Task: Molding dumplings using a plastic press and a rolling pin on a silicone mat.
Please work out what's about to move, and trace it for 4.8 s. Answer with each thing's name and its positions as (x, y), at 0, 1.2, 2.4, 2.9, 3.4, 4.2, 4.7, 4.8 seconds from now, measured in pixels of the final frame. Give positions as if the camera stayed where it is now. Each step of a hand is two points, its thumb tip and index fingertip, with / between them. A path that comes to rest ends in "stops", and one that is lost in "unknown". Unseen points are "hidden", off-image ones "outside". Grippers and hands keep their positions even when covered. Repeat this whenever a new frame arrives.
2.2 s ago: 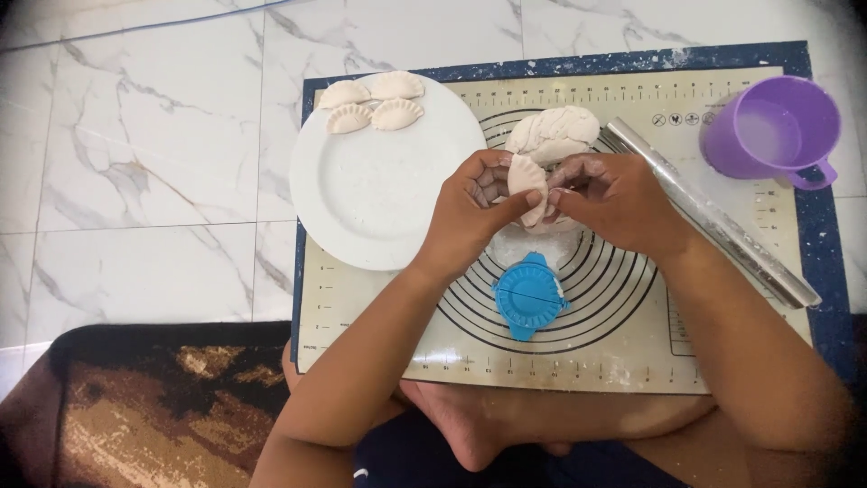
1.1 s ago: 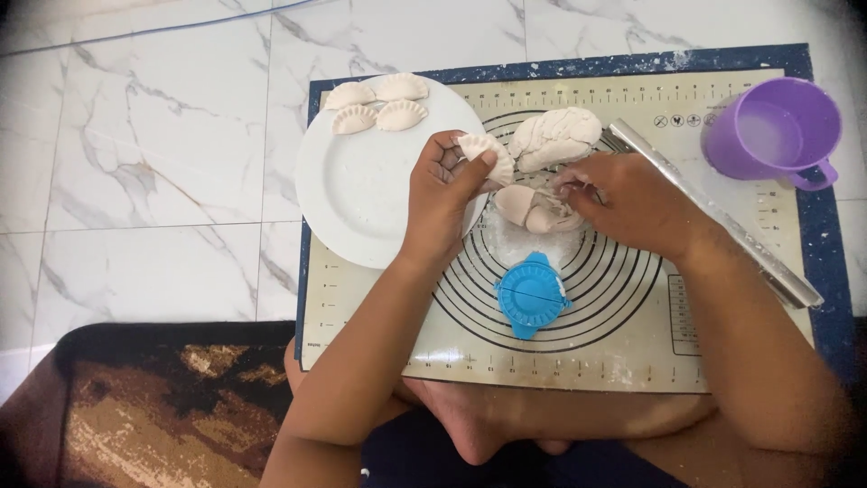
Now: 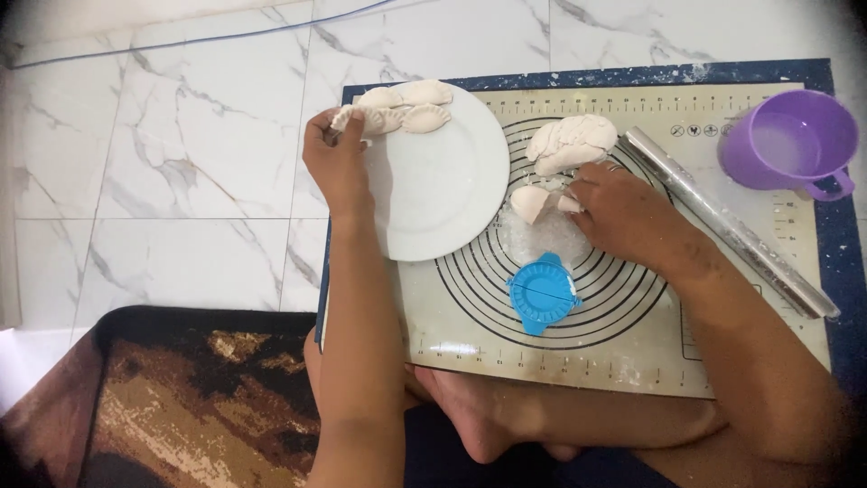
crimped dumpling: (347, 121) hidden (381, 140) stops
cut chunk of dough: (528, 203) (528, 203) (488, 125) (489, 125) (487, 126) (486, 127) (480, 127) (479, 127)
small dough ball: (569, 203) (575, 211) (594, 182) (604, 173) (612, 176) (573, 199) (579, 193) (593, 198)
left hand: (358, 111)/(340, 110) (427, 129)/(424, 117) (504, 150)/(473, 110) (506, 149)/(474, 110) (505, 150)/(472, 112) (506, 148)/(473, 110) (496, 149)/(465, 112) (497, 148)/(466, 110)
right hand: (573, 210)/(576, 196) (578, 223)/(569, 194) (569, 176)/(569, 190) (586, 159)/(579, 174) (613, 129)/(602, 190) (587, 165)/(551, 160) (588, 155)/(552, 178) (594, 138)/(575, 205)

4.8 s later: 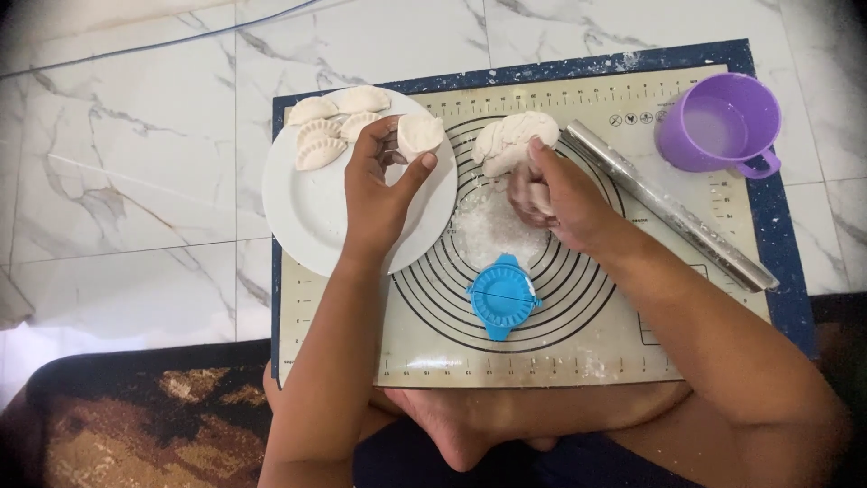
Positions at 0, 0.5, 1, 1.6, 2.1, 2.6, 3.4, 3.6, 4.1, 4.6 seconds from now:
small dough ball: (539, 198) (529, 186) (512, 208) (473, 224) (466, 221) (551, 185) (545, 187) (540, 199) (525, 204) (527, 214)
left hand: (440, 155)/(405, 118) (438, 153)/(404, 118) (440, 156)/(405, 120) (438, 158)/(404, 122) (430, 159)/(403, 123) (431, 152)/(396, 119) (428, 151)/(394, 119) (428, 149)/(393, 117) (430, 156)/(397, 122) (448, 171)/(413, 132)
right hand: (535, 137)/(524, 205) (515, 170)/(509, 167) (509, 180)/(504, 204) (476, 230)/(486, 215) (471, 233)/(472, 213) (574, 119)/(533, 174) (531, 156)/(523, 180) (526, 158)/(537, 200) (516, 183)/(504, 195) (499, 181)/(523, 227)

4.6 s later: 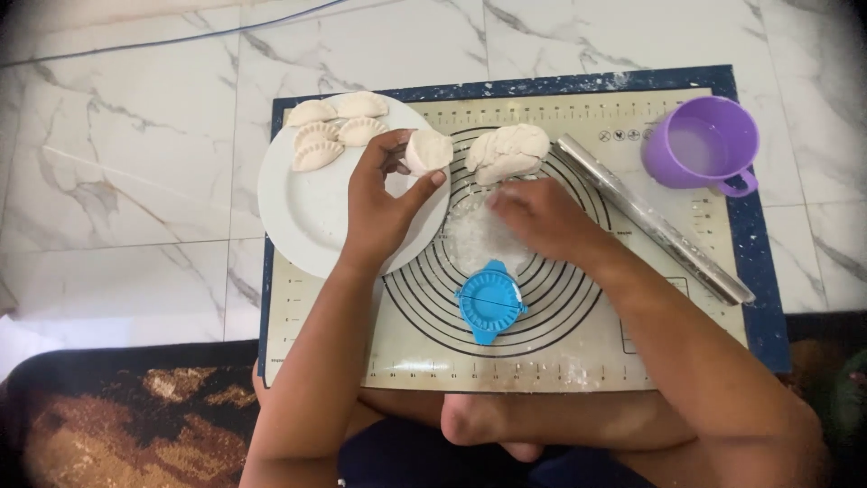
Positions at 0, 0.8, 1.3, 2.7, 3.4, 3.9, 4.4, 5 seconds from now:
cut chunk of dough: (428, 152) (463, 195) (483, 220) stops
blue plastic dumpling press: (490, 302) (490, 302) (505, 297) (458, 172) (469, 178) (475, 184) (471, 181) (478, 190)
clear plastic knife: hidden hidden (758, 282) (522, 176) (523, 181) (529, 185) (537, 192) (543, 193)
left hand: (447, 176)/(414, 137) (480, 252)/(479, 204) (499, 299)/(469, 280) (455, 165)/(456, 178) (467, 175)/(465, 173) (471, 174)/(473, 181) (474, 184)/(468, 171) (484, 193)/(476, 186)
right hand: (495, 188)/(517, 233) (709, 243)/(731, 244) (725, 262)/(727, 238) (534, 192)/(541, 184) (531, 198)/(540, 192) (533, 191)/(536, 187) (534, 194)/(539, 188) (538, 194)/(544, 192)

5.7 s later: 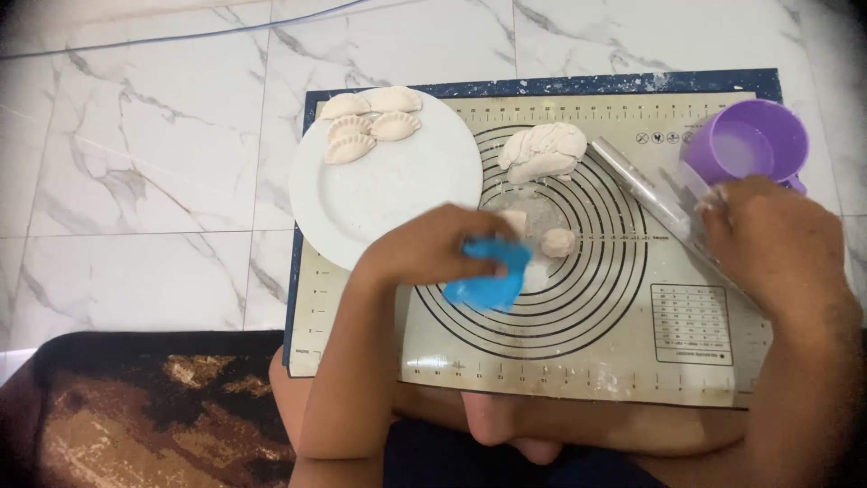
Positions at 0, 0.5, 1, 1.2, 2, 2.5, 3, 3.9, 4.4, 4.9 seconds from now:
cut chunk of dough: (513, 222) (513, 222) (505, 187) (508, 178) (532, 213) stops
small dough ball: (557, 243) (558, 238) (541, 227) (536, 223) (600, 180) (591, 182) (596, 195) (601, 190) (579, 200) (582, 204)
blue plastic dumpling press: (488, 274) (471, 306) stops
clear plastic knife: (702, 192) (769, 261) stops
left hand: (498, 276)/(513, 244) (505, 270)/(511, 254) (501, 216)/(510, 165) (508, 203)/(509, 155) (522, 238)/(534, 193) (517, 235)/(533, 193) (526, 236)/(534, 191) (524, 209)/(526, 186) (522, 206)/(527, 186) (518, 204)/(525, 183)
right hand: (716, 211)/(724, 210) (560, 251)/(566, 219) (545, 237)/(547, 219) (538, 235)/(545, 220) (619, 128)/(590, 187) (591, 148)/(569, 172) (583, 165)/(585, 182) (613, 134)/(593, 194) (574, 166)/(564, 198) (584, 187)/(573, 188)

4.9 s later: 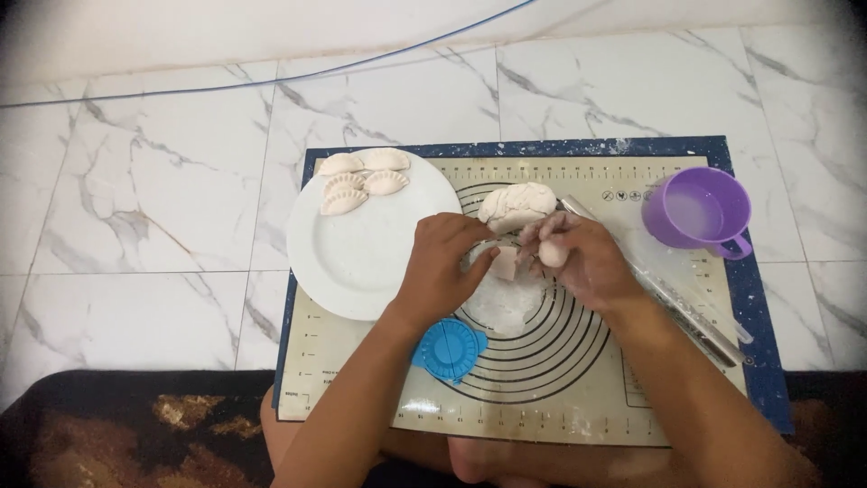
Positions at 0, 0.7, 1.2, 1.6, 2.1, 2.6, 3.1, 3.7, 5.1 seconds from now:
cut chunk of dough: (503, 262) (506, 261) (503, 262) (500, 260) (502, 243) (524, 244) (522, 246) (527, 250) (554, 230)
small dough ball: (553, 252) (560, 250) (630, 202) (599, 269) (538, 248) hidden hidden hidden (512, 253)
left hand: (492, 253)/(498, 234) (496, 249)/(499, 233) (492, 254)/(492, 238) (498, 278)/(500, 238) (501, 265)/(501, 224) (517, 269)/(512, 229) (516, 262)/(512, 237) (517, 264)/(513, 241) (506, 265)/(515, 238)
right hand: (554, 236)/(545, 236) (550, 223)/(552, 243) (630, 212)/(629, 177) (604, 289)/(600, 250) (541, 245)/(541, 227) (522, 264)/(529, 229) (522, 262)/(526, 236) (519, 263)/(525, 239) (556, 239)/(540, 206)

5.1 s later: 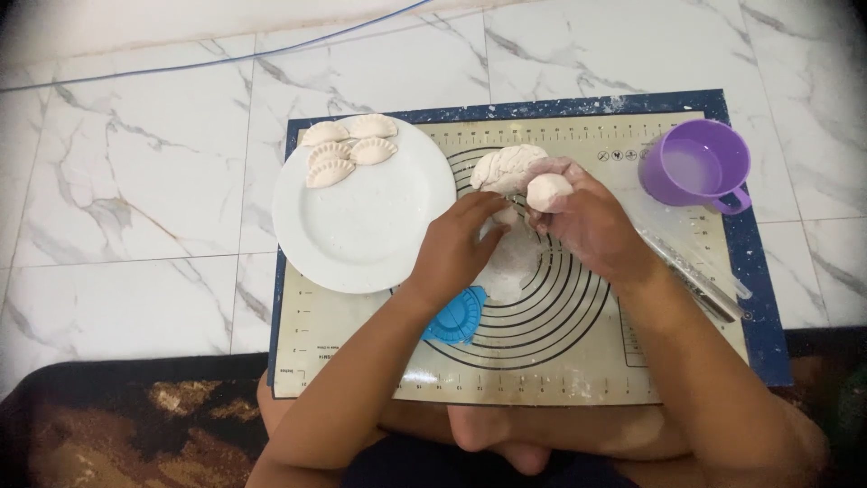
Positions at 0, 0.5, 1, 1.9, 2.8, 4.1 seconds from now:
cut chunk of dough: (549, 192) (524, 201) (517, 216) (520, 215) (526, 219) (523, 211)
small dough ball: (505, 217) (503, 240) stops
left hand: (500, 231)/(508, 203) (515, 221)/(508, 180) (509, 221)/(505, 197) (510, 219)/(509, 194) (513, 238)/(512, 203) (513, 224)/(507, 198)
right hand: (551, 202)/(533, 169) (517, 226)/(522, 177) (510, 238)/(518, 202) (513, 236)/(520, 198) stops

